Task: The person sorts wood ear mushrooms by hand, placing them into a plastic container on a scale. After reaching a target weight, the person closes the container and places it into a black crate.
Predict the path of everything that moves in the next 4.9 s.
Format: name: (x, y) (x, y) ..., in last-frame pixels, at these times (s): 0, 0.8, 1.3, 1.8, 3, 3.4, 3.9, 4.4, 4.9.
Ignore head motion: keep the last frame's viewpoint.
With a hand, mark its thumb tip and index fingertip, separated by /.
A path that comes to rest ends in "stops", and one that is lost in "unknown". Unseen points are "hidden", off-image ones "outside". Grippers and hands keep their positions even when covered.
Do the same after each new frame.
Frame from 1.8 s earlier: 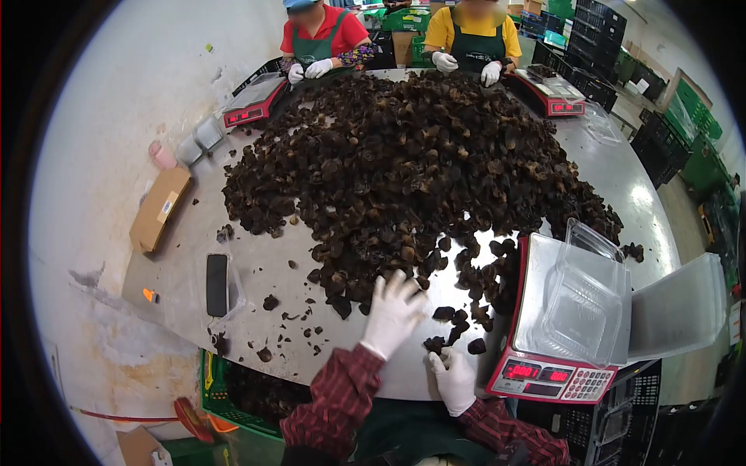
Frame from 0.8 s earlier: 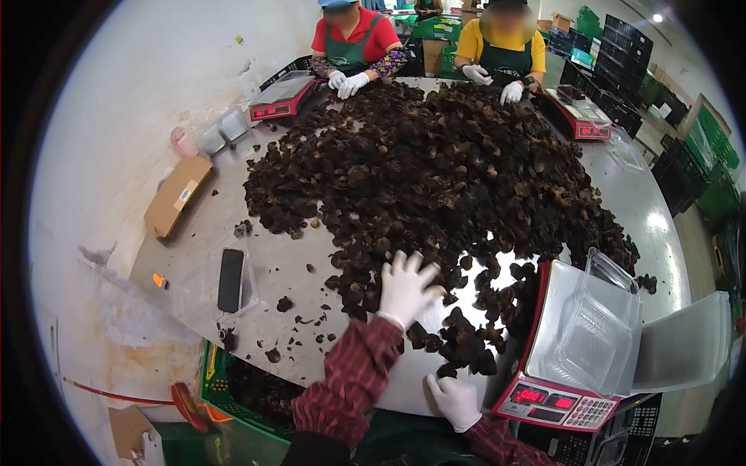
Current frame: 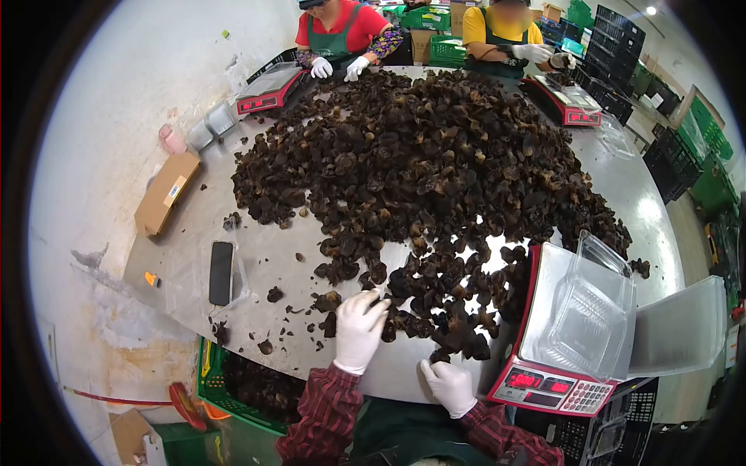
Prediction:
left hand: (386, 314)/(387, 302) (430, 293)/(438, 290) (430, 261)/(431, 253) (455, 274)/(454, 251) (406, 276)/(414, 266) (243, 357)/(241, 339) (425, 322)/(424, 308) (421, 287)/(423, 274) (429, 279)/(436, 277)

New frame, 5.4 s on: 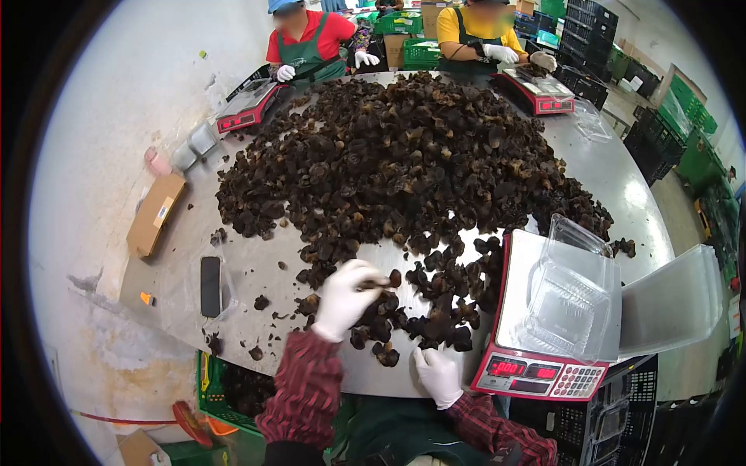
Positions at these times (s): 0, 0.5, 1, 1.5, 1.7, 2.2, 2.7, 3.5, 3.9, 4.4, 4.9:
dark wood ear mushroom piece: (386, 354) (386, 354) (386, 354) (386, 354) (386, 354) (389, 356) (241, 355) stops
left hand: (371, 294)/(377, 284) (320, 348)/(325, 331) (364, 328)/(370, 309) (357, 315)/(356, 301) (383, 307)/(380, 291) (391, 361)/(382, 352) (253, 364)/(236, 344) (358, 263)/(347, 240) (380, 244)/(376, 218) (393, 245)/(398, 232) (365, 226)/(371, 217)

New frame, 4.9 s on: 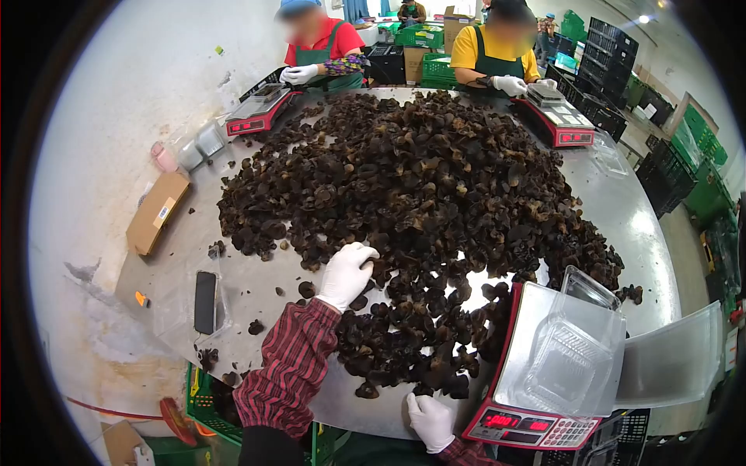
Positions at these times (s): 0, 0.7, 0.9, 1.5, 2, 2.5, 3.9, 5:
clear plastic clamshell container: (574, 340) (574, 340) (574, 340) (574, 340) (574, 343) (544, 338) (547, 340) (550, 346)
handful of wood ear mushrooms: hidden hidden hidden (396, 357) (471, 356) (535, 381) stops
left hand: (369, 264)/(376, 256) (273, 356)/(271, 351) (262, 362)/(262, 355) (384, 378)/(392, 363) (474, 375)/(489, 360) (470, 346)/(487, 338) (235, 369)/(222, 355) (502, 369)/(513, 356)
right hand: (408, 397)/(417, 411) (407, 398)/(416, 411) (407, 398)/(416, 411) (414, 420)/(421, 429) (591, 386)/(592, 380) (603, 384)/(597, 385) (406, 418)/(413, 424) (572, 394)/(576, 388)

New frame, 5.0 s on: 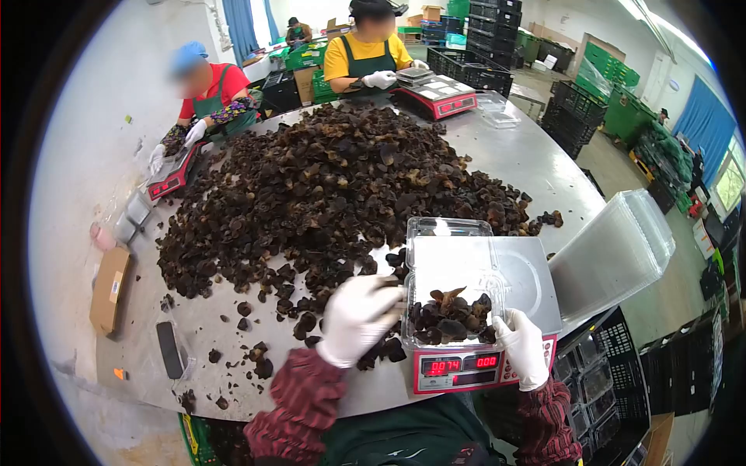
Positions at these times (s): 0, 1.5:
handful of wood ear mushrooms: (382, 338) (461, 300)
left hand: (397, 310)/(398, 294) (464, 325)/(472, 286)
right hand: (496, 320)/(503, 314) (521, 314)/(518, 315)

